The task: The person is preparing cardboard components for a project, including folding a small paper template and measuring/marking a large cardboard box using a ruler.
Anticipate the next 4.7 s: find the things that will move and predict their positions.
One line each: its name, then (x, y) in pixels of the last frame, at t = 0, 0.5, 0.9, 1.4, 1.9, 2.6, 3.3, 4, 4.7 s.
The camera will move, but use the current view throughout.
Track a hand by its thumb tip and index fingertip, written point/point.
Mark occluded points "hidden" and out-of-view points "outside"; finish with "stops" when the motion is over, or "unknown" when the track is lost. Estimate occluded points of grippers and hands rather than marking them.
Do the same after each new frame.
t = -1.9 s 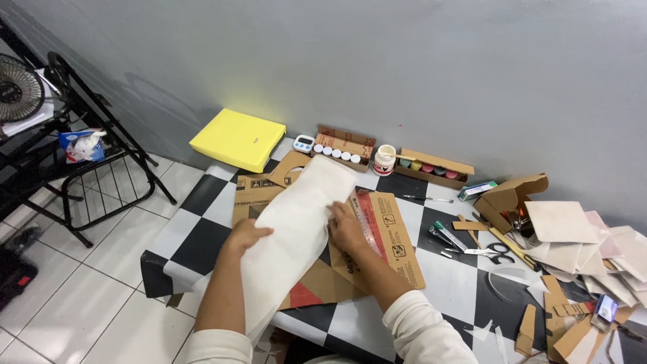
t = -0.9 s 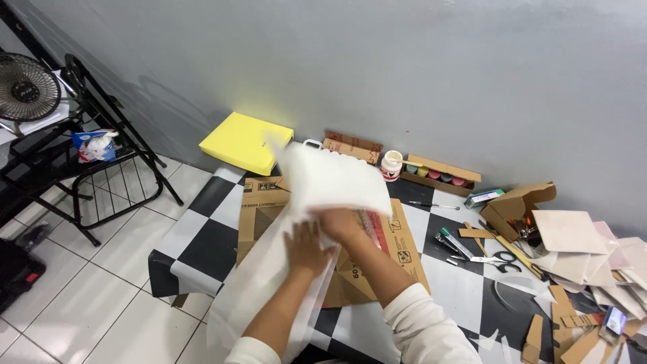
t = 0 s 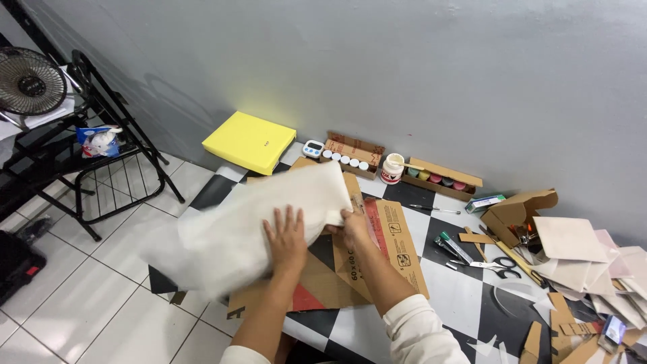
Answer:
folded translucent white paper: (258, 227) (255, 218) (258, 215) (238, 220) (242, 222) (249, 225) (263, 220) stops
cardboard rectangle with round hole: (346, 182) (346, 182) (346, 182) (346, 182) (346, 182) (346, 182) (360, 169) (490, 205) outside
clear plastic ruler: (366, 220) (363, 212) (360, 205) (369, 234) (374, 248) (377, 236) (396, 211) (458, 254) (513, 291)
left hand: (300, 236)/(301, 218) (277, 216)/(278, 227) (235, 213)/(228, 224) (221, 223)/(199, 228) (223, 229)/(205, 229) (268, 209)/(264, 198) (354, 224)/(358, 199) (433, 244)/(446, 218) (471, 269)/(479, 242)
right hand: (343, 207)/(346, 205) (338, 218)/(340, 209) (344, 218)/(347, 212) (362, 205)/(370, 199) (361, 223)/(374, 221) (370, 197)/(366, 194) (385, 200)/(395, 188) (487, 241)/(491, 237) (569, 312)/(582, 321)

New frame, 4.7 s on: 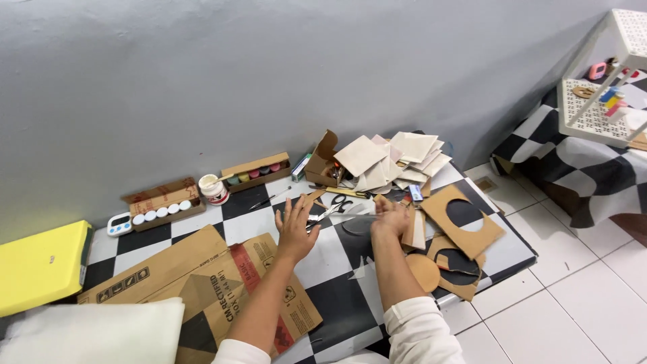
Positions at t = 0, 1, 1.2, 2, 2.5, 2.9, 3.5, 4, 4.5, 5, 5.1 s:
folded translucent white paper: (96, 336) (96, 336) (96, 336) (96, 336) (96, 336) (96, 336) (94, 337) (71, 362) (63, 360) stops
large printed cardboard sheet: (210, 298) (207, 315) (206, 311) (263, 288) (265, 301) (293, 285) (282, 282) (277, 286) stops
clear plastic ruler: (360, 217) (299, 247) (304, 240) (371, 225) (376, 226) (423, 228) (342, 232) (319, 233) (296, 239) (271, 254) (271, 254)
green and silver stapler: (303, 220) (303, 220) (303, 220) (308, 213) (311, 209) (368, 198) (381, 198) stops
left hand: (319, 227)/(311, 203) (190, 268)/(174, 256) (189, 260)/(175, 248) (189, 264)/(161, 257) (175, 278)/(164, 269) (207, 255)/(200, 245) (232, 275)/(205, 259) (203, 319)/(196, 311) (217, 260)/(197, 254) (215, 274)/(206, 265) (210, 277)/(194, 261)
right hand: (394, 204)/(403, 204) (253, 254)/(243, 240) (257, 249)/(251, 242) (320, 214)/(317, 213) (318, 217)/(320, 210) (376, 204)/(377, 197) (284, 237)/(281, 219) (268, 252)/(267, 236) (252, 258)/(237, 240) (310, 228)/(302, 195) (306, 223)/(299, 197)

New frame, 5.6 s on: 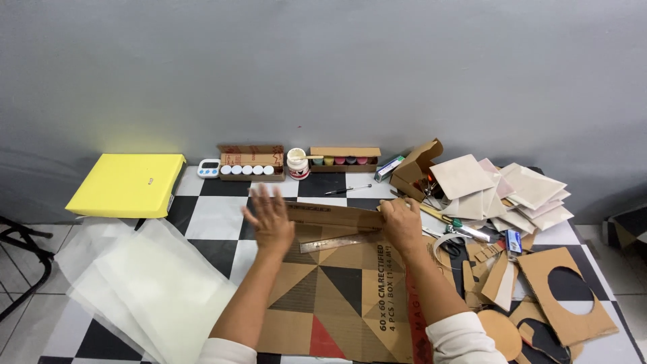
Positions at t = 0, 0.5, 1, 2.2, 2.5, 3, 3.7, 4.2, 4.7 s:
clear plastic ruler: (338, 243) (308, 248) hidden (313, 206) (311, 201) stops
yellow utility knife: (434, 212) (434, 212) (434, 212) (434, 212) (434, 212) (434, 212) (421, 206) (413, 210) (447, 239)
left hand: (291, 224)/(279, 189) (336, 255)/(334, 240) (336, 260)/(334, 250) (292, 216)/(297, 206) (343, 247)/(339, 229) (344, 256)/(338, 231) (355, 274)/(343, 233) (359, 255)/(344, 237) (353, 265)/(346, 239)
right hand: (385, 212)/(386, 210) (360, 221)/(358, 218) (355, 252)/(353, 244) (364, 264)/(354, 257) (361, 260)/(352, 253) (364, 244)/(363, 235) (429, 217)/(427, 210) (420, 224)/(421, 218) (450, 245)/(442, 232)

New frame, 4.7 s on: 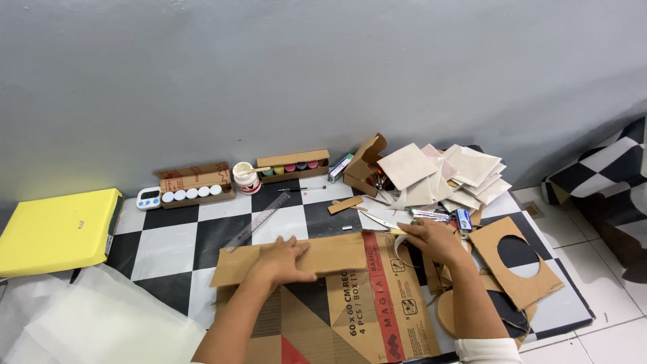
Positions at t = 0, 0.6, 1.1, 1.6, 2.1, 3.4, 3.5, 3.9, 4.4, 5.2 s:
large printed cardboard sheet: (311, 300) (311, 303) (314, 300) (312, 296) (307, 285) (311, 278) (312, 279) (308, 282) stops
yellow utility knife: (401, 233) (364, 228) (394, 232) (376, 235) (339, 238) (236, 252) (237, 251) (253, 252) (280, 249) (317, 241)
left hand: (317, 275)/(308, 248) (305, 284)/(311, 249) (306, 244)/(307, 243) (298, 233)/(303, 224) (268, 228)/(263, 200) (223, 249)/(223, 247) stops
right hand: (407, 236)/(399, 225) (372, 236)/(366, 231) (397, 237)/(391, 226) (385, 243)/(381, 236) (345, 245)/(331, 237) (264, 253)/(248, 251) (267, 252)/(252, 251) (284, 251)/(265, 250) (300, 261)/(290, 249) (343, 241)/(323, 239)

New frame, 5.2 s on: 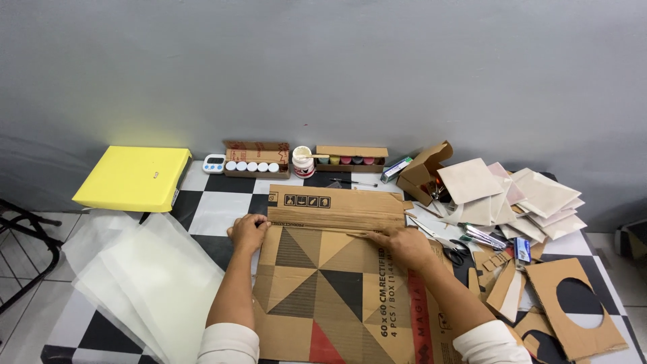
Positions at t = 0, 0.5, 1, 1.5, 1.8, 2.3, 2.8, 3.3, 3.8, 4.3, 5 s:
yellow utility knife: (364, 235) (395, 236) (415, 239) (310, 236) (288, 233) (284, 234) (283, 235) (280, 234) (296, 239) (307, 241) (290, 232)
left hand: (267, 223)/(266, 221) (268, 223)/(267, 219) (268, 223)/(267, 219) (270, 233)/(270, 219) (273, 238)/(272, 223) (273, 238)/(270, 225) stops
right hand: (389, 241)/(368, 235) (419, 242)/(399, 236) (436, 242)/(417, 236) (323, 246)/(305, 236) (305, 241)/(290, 233) (300, 243)/(285, 233) (298, 245)/(285, 234) (297, 246)/(285, 234) (316, 251)/(303, 239) (329, 254)/(309, 239) (307, 237)/(302, 239)

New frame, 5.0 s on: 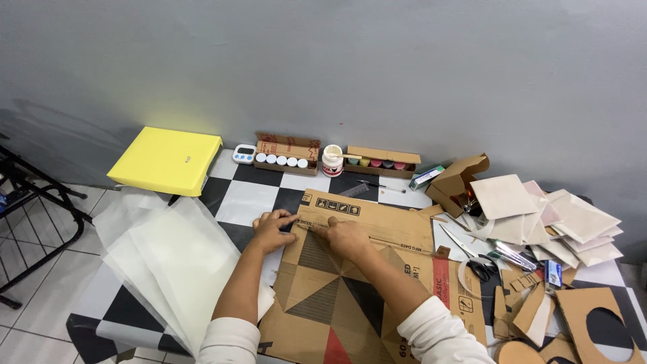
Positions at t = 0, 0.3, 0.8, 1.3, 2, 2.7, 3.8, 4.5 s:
yellow utility knife: (316, 230) (318, 231) (338, 235) (364, 241) (381, 244) (410, 251) (456, 260) (412, 253)
left hand: (295, 238)/(298, 218) (294, 239)/(297, 220) (294, 238)/(297, 220) (293, 238)/(296, 220) (343, 237)/(338, 222) (365, 257)/(357, 228) stops
right hand: (333, 236)/(327, 237) (338, 238)/(334, 238) (359, 241)/(356, 243) (385, 248)/(379, 248) (402, 247)/(386, 247) (436, 258)/(424, 260) (478, 266)/(457, 260) (442, 262)/(419, 253)

